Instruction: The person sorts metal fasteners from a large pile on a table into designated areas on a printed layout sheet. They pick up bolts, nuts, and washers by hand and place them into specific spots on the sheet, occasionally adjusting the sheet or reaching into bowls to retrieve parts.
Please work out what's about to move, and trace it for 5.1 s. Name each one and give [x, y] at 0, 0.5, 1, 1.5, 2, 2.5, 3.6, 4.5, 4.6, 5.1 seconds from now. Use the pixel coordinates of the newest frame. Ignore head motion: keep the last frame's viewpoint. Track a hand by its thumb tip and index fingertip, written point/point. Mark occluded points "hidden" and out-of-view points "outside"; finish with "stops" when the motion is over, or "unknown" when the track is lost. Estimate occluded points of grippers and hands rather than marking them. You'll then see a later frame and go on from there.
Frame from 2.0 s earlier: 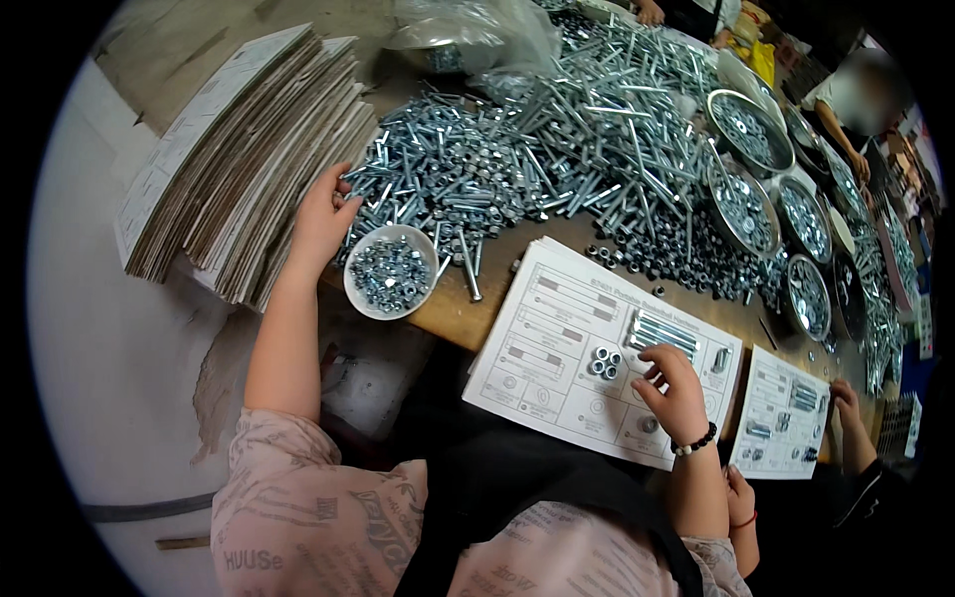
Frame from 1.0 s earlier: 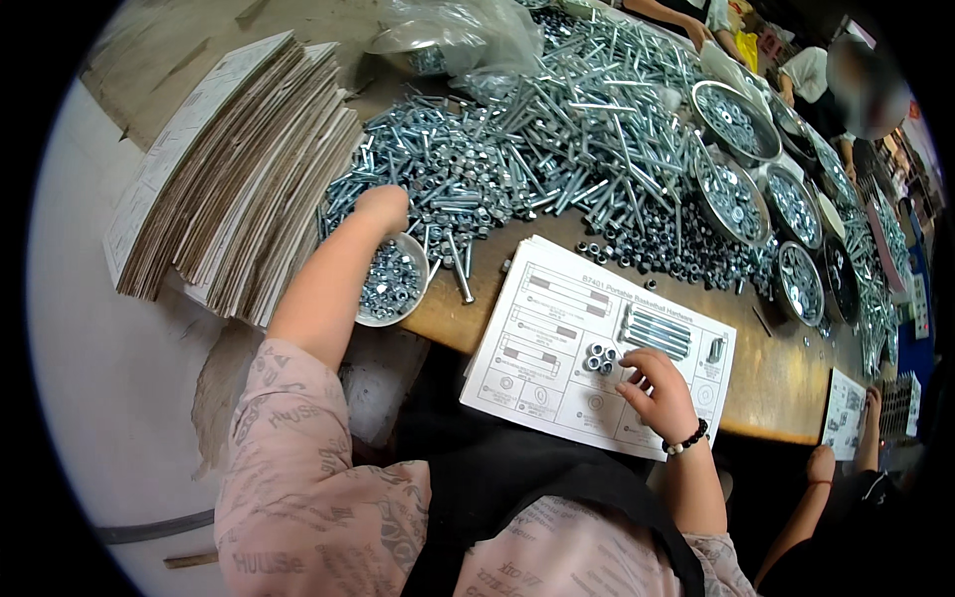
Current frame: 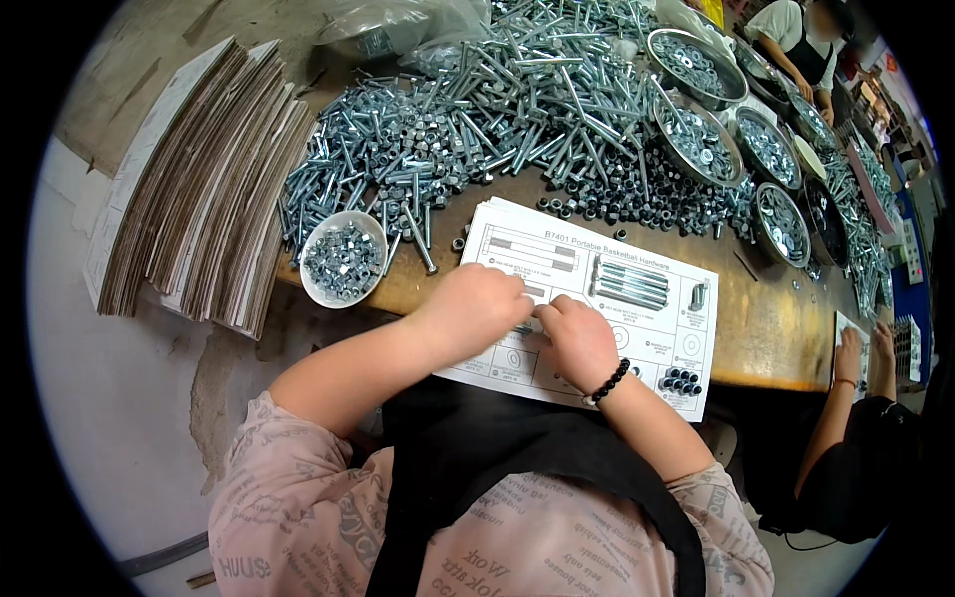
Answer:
bunch of medium silver bolts: [525, 324] [507, 322] [504, 320] stops
small silver nut: hidden hidden hidden hidden [437, 303] [488, 352] [478, 352] stops
left hand: [506, 318]/[513, 305] [482, 332]/[488, 309] [481, 328]/[493, 305] [372, 271]/[371, 260] [431, 309]/[429, 295] [478, 365]/[486, 340] [432, 272]/[432, 255] [423, 277]/[426, 268] stops
right hand: [537, 337]/[541, 320] [536, 351]/[547, 346] [540, 343]/[541, 335] [577, 350]/[578, 334] [581, 350]/[581, 334] [588, 352]/[587, 335] [765, 293]/[768, 287] [778, 243]/[773, 243] [778, 241]/[773, 240] [756, 258]/[753, 247]

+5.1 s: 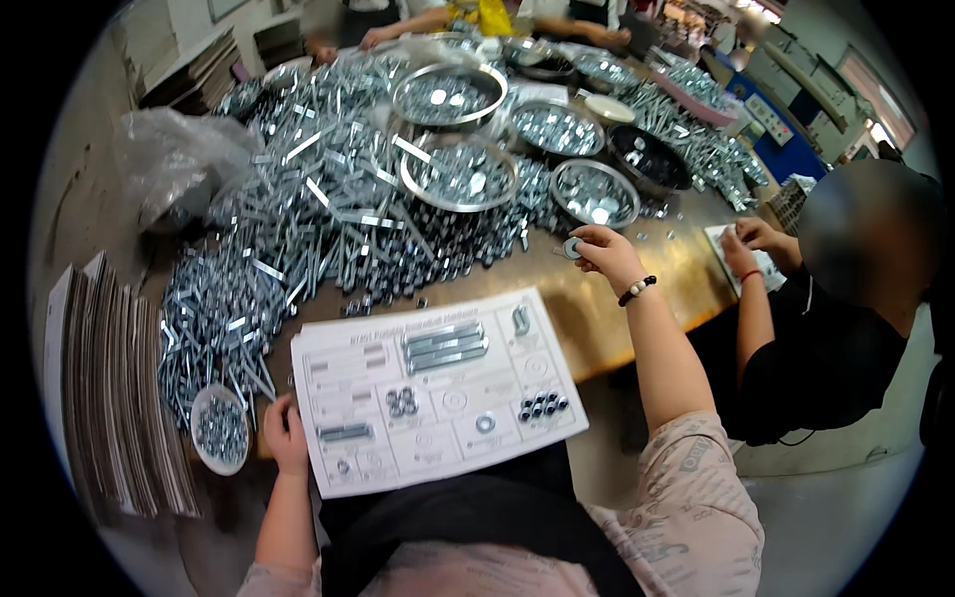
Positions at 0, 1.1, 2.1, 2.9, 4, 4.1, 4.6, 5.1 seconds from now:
large flat silver washer: [573, 248] [542, 364] stops
stack of small silver washers: hidden hidden hidden [500, 159] [399, 377] [408, 378] [413, 417] [428, 435]
left hand: [290, 409]/[288, 400] [297, 409]/[296, 397] [301, 414]/[304, 406] [302, 409]/[303, 402] [394, 386]/[396, 367] [402, 392]/[406, 374] [405, 429]/[416, 405] [423, 444]/[433, 424]
right hand: [577, 245]/[572, 236] [538, 333]/[539, 313] [490, 183]/[488, 179] [494, 168]/[495, 159] [410, 382]/[392, 355] [408, 386]/[393, 353] [414, 430]/[395, 369] [501, 367]/[489, 334]

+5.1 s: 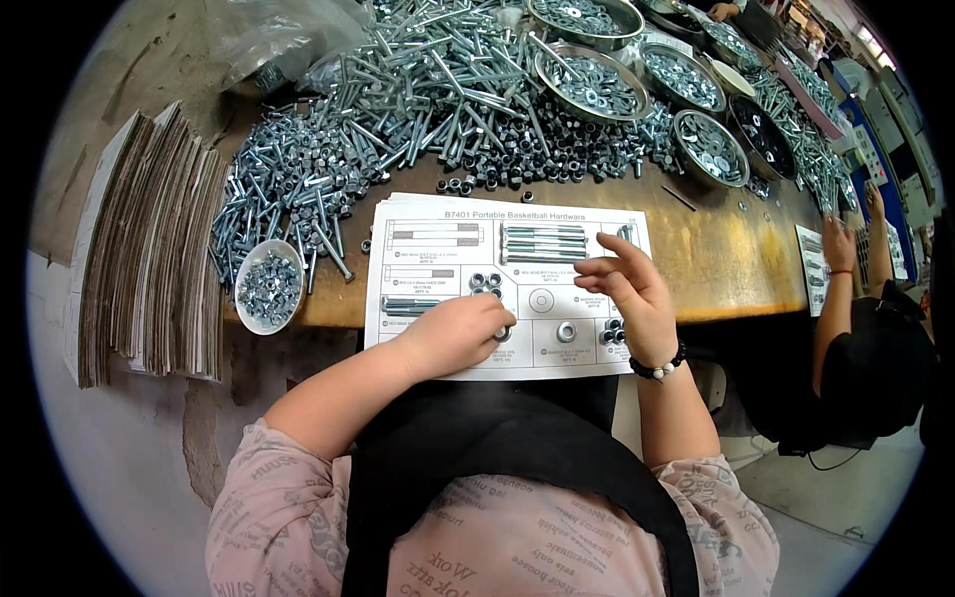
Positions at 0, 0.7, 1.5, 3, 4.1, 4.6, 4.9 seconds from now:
printed hardware layout sheet: [512, 288] [512, 288] [512, 288] [517, 292] [696, 288] [716, 283] [729, 279]
left hand: [491, 341]/[509, 322] [440, 286]/[450, 254] [526, 368]/[536, 349] [371, 219]/[381, 195] [620, 237]/[612, 203] [558, 259]/[562, 223] [570, 295]/[584, 256]
right hand: [606, 272]/[598, 238] [649, 305]/[645, 282] [557, 336]/[522, 332] [660, 359]/[658, 340] [749, 338]/[742, 318] [768, 328]/[761, 312] [779, 342]/[770, 332]

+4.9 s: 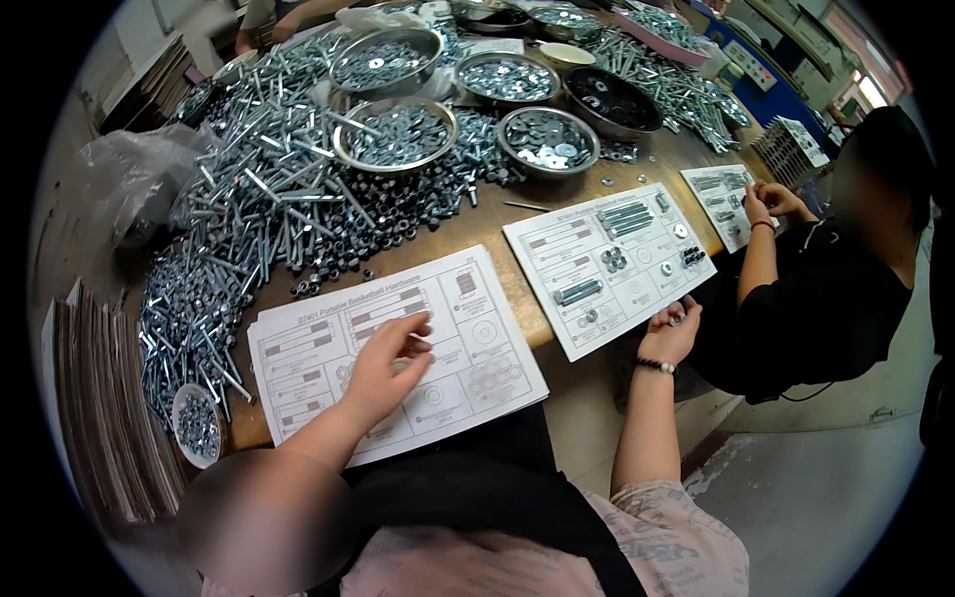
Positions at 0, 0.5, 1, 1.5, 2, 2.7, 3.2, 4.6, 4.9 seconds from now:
stack of small silver washers: hidden [432, 384] [425, 369] [436, 362] [443, 394] [435, 395] stops
left hand: [426, 359]/[426, 317] [434, 418]/[440, 393] [422, 388]/[428, 364] [435, 367]/[444, 349] [438, 401]/[449, 386] [382, 329]/[382, 318] [384, 333]/[386, 327] [381, 326]/[383, 319] [380, 327]/[382, 320]
right hand: [697, 303]/[684, 295] [450, 367]/[423, 365] [514, 338]/[482, 335] [527, 340]/[501, 332] [537, 330]/[512, 324] [566, 166]/[565, 160] [562, 169]/[560, 156] [490, 328]/[485, 316] [488, 327]/[485, 312]

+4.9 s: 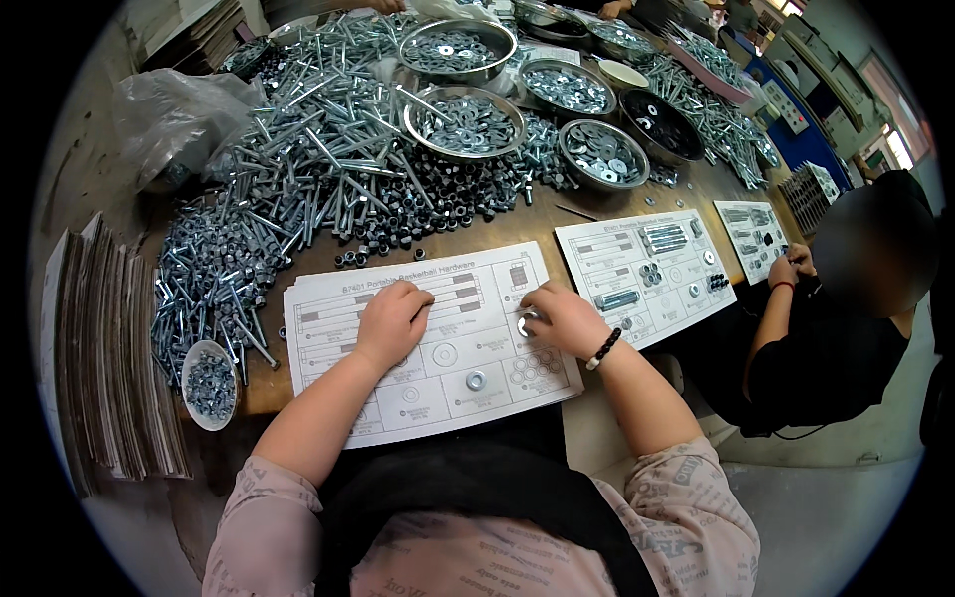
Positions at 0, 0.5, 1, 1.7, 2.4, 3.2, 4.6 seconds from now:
bunch of black lock nuts: hidden hidden [456, 239] [513, 246] [531, 302] [552, 369] [552, 369]
bunch of black lock nuts: hidden hidden [405, 243] [422, 254] [523, 363] [525, 377] [525, 377]
left hand: [424, 309]/[427, 302] [418, 259]/[411, 236] [399, 258]/[402, 254] [412, 263]/[425, 252] [515, 372]/[522, 360] [524, 335]/[534, 310] [399, 257]/[404, 248]
right hand: [530, 322]/[528, 308] [475, 231]/[466, 217] [460, 247]/[457, 235] [509, 255]/[505, 241] unknown

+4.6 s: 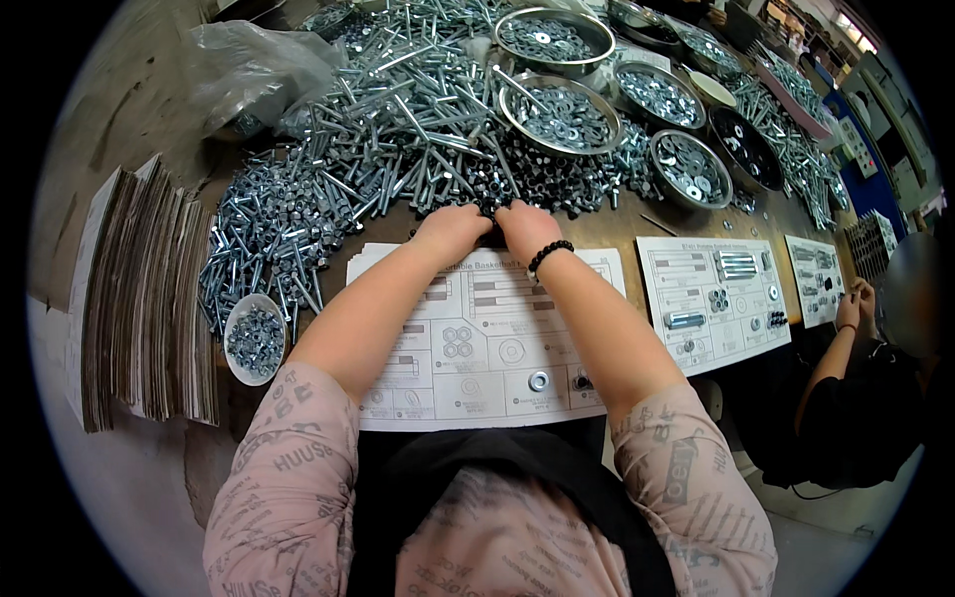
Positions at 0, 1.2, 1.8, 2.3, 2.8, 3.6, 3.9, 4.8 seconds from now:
short silver bolt: hidden hidden hidden hidden [584, 241] [593, 278] [593, 280] hidden
left hand: [475, 240]/[480, 231] [572, 364]/[593, 361] [509, 281]/[518, 273] [509, 289]/[518, 284] [549, 265]/[554, 241] [577, 294]/[587, 282] [578, 295]/[591, 284] [433, 152]/[440, 120]
right hand: [508, 224]/[505, 224] [621, 361]/[612, 351] [624, 223]/[625, 204] [607, 200]/[614, 184] [585, 250]/[583, 234] [600, 271]/[599, 265] [599, 270]/[600, 265] [506, 175]/[522, 176]

